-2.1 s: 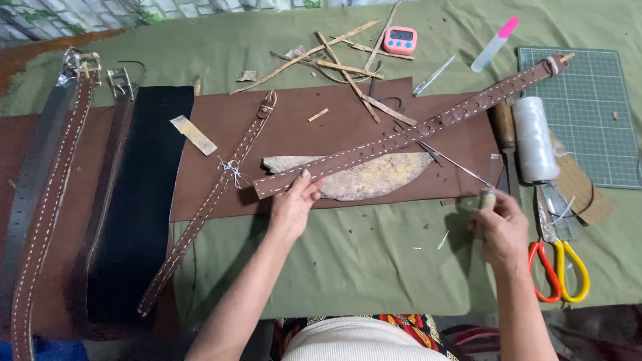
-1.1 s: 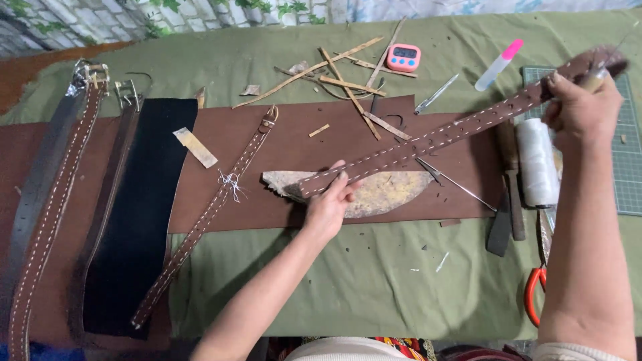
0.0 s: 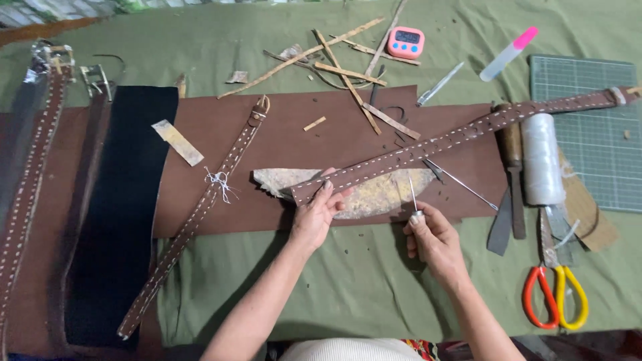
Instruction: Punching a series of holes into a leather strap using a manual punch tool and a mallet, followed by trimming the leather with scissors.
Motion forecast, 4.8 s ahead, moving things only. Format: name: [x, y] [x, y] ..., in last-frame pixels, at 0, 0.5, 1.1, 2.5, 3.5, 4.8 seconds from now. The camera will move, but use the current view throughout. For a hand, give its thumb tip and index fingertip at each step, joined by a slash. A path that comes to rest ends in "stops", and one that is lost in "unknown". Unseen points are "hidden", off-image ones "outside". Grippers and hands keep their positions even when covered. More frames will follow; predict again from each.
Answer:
wide brown stitched leather strap with punched holes: [463, 134] [446, 129] [463, 142] [437, 149] [440, 155] [434, 157]
awl with pale wooden handle: [417, 214] [475, 209] [480, 190] [450, 194] [458, 216] [458, 216]
thin metal rod: [463, 185] [463, 185] [463, 185] [463, 185] [463, 185] [461, 171]
left hand: [331, 182]/[333, 169] [307, 192]/[302, 176] [326, 185]/[323, 167] [357, 191]/[362, 171] [369, 195]/[374, 174] [361, 193]/[365, 172]
right hand: [416, 218]/[414, 204] [463, 218]/[481, 202] [479, 199]/[498, 184] [446, 206]/[462, 187] [548, 227]/[549, 227] [493, 186]/[496, 171]

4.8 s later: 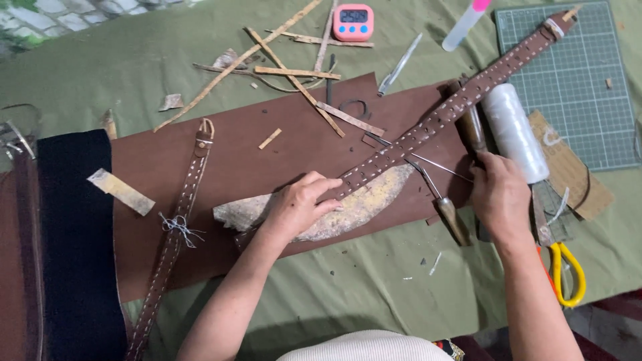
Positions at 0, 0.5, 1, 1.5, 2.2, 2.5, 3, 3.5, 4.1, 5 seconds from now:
awl with pale wooden handle: [444, 206] [444, 206] [444, 206] [444, 206] [444, 206] [444, 206] [452, 208] [445, 209] [468, 191] [475, 205]
thin metal rod: [441, 166] [446, 157] [447, 149] stops
long pale pinkish leather offcut: [326, 35] [326, 35] [326, 35] [326, 35] [326, 35] [326, 35] [326, 35] [326, 35] [326, 35] [330, 16]
left hand: [338, 206]/[339, 183] [339, 206]/[340, 184] [340, 213]/[341, 192] [340, 213]/[340, 193] [332, 219]/[337, 190] [224, 165]/[222, 157] [199, 115]/[191, 103] [351, 96]/[348, 89] [410, 115]/[392, 108] [302, 56]/[306, 60]
right hand: [477, 170]/[479, 153] [470, 193]/[469, 187] [456, 161]/[458, 158] [401, 94]/[389, 78] [395, 119]/[376, 101] [393, 148]/[384, 121] [448, 176]/[447, 159] [449, 182]/[441, 165] [456, 188]/[450, 169] [405, 197]/[399, 189]

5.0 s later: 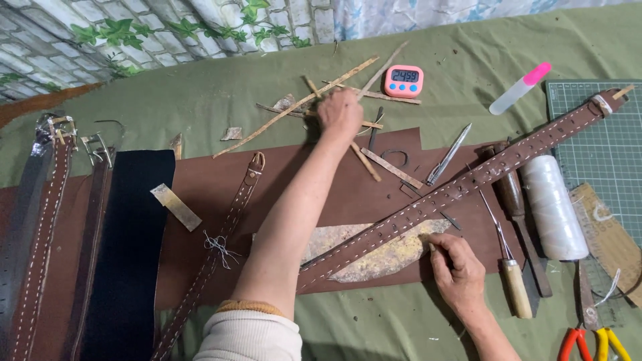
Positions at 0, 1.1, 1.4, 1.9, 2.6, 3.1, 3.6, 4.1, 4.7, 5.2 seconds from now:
wide brown stitched leather strap with punched holes: [466, 185] [455, 190] [455, 186] [451, 186] [446, 190] [470, 190] [466, 207] [464, 205] [469, 200] [461, 203]
awl with pale wooden handle: [512, 270] [512, 270] [512, 270] [512, 270] [512, 270] [512, 270] [512, 270] [515, 272] [480, 287] [434, 293]
long pale pinkish leather offcut: [381, 71] [349, 92] stops
left hand: [351, 103]/[353, 107] [307, 292]/[284, 266] [299, 283]/[287, 255] [299, 285]/[285, 258] [283, 269]/[277, 249] [292, 267]/[287, 251] [300, 252]/[300, 241] [348, 292]/[349, 285] [375, 251]/[378, 245] [371, 252]/[375, 239]
right hand: [436, 249]/[431, 241] [470, 153]/[467, 139] [597, 147]/[602, 138] [538, 215]/[575, 173] [595, 160]/[602, 159] [616, 129]/outside unknown

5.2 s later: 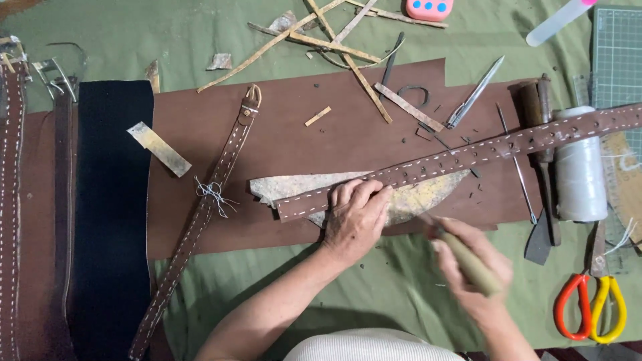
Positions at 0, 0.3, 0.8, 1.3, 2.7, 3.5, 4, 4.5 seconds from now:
awl with pale wooden handle: [453, 246] [424, 233] [418, 231] [412, 237] [412, 229] [417, 228] [431, 223] [430, 215]
right hand: [441, 242]/[447, 224] [411, 227]/[418, 211] [404, 225]/[410, 210] [394, 224]/[395, 215] [394, 216]/[399, 205] [404, 219]/[406, 210] [415, 215]/[420, 204] [416, 207]/[419, 196]

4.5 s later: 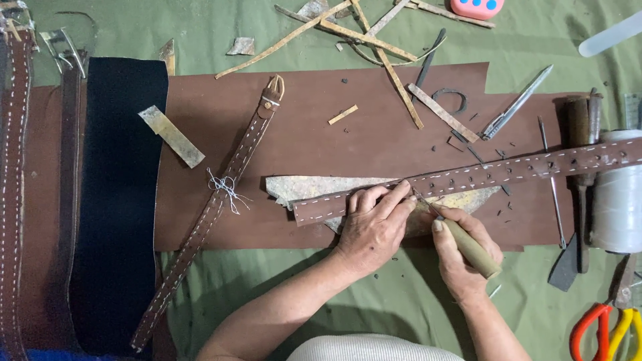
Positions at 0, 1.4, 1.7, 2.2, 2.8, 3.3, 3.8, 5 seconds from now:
wide brown stitched leather strap with punched holes: [507, 170] [510, 172] [504, 170] [536, 170] [543, 172] [539, 167] [540, 173] [534, 173]
awl with pale wooden handle: [456, 233] [461, 235] [442, 245] [477, 273] [523, 226] stops
scissors with red and yellow handles: [620, 300] [620, 300] [620, 300] [620, 300] [624, 303] [619, 343] [481, 301] [456, 276]
left hand: [404, 214]/[414, 201] [406, 215]/[414, 202] [404, 213]/[413, 198] [400, 219]/[413, 206] [399, 204]/[409, 186] [409, 196]/[403, 181] [412, 199]/[413, 197] [413, 192]/[412, 194]
right hand: [442, 222]/[446, 211] [448, 225]/[457, 214] [423, 232]/[430, 218] [461, 255]/[471, 244] [600, 340]/[627, 322] outside/[598, 357] [515, 329]/[461, 301] [499, 294]/[430, 273]

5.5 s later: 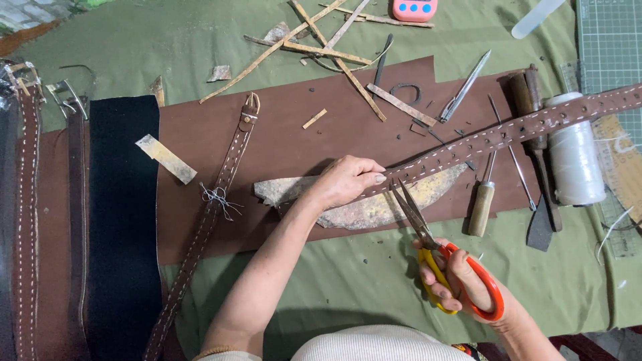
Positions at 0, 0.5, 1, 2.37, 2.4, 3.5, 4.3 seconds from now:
scissors with red and yellow handles: [428, 242] [433, 239] [420, 243] [437, 234] [437, 234] [422, 227] [422, 234]
right hand: [459, 248]/[413, 249] [434, 250]/[440, 268] [428, 253]/[402, 248] [435, 247]/[439, 261] [435, 247]/[435, 256] [431, 229]/[420, 252] [406, 247]/[421, 237]

